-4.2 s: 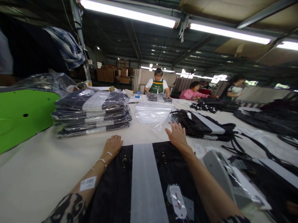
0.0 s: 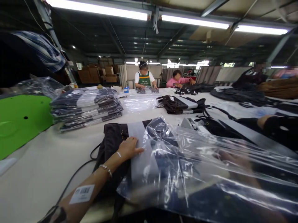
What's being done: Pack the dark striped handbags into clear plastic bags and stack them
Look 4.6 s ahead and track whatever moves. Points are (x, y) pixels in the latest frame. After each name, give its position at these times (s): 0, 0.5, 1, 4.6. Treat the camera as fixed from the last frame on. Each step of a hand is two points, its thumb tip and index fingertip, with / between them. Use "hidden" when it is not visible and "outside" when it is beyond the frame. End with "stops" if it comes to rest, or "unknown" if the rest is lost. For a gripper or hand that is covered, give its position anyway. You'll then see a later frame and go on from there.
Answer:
clear plastic bag: hidden (193, 125) (155, 103) (156, 159)
left hand: (141, 148)/(138, 141) (125, 114)/(124, 116) (83, 107)/(73, 104) (99, 137)/(94, 147)

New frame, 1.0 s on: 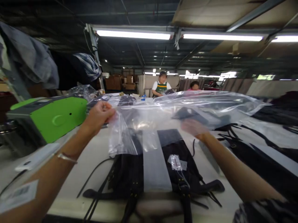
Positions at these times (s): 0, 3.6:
clear plastic bag: (175, 115) (170, 172)
left hand: (117, 111)/(110, 108) (120, 138)/(115, 145)
right hand: (187, 126)/(183, 131) (222, 175)/(224, 176)

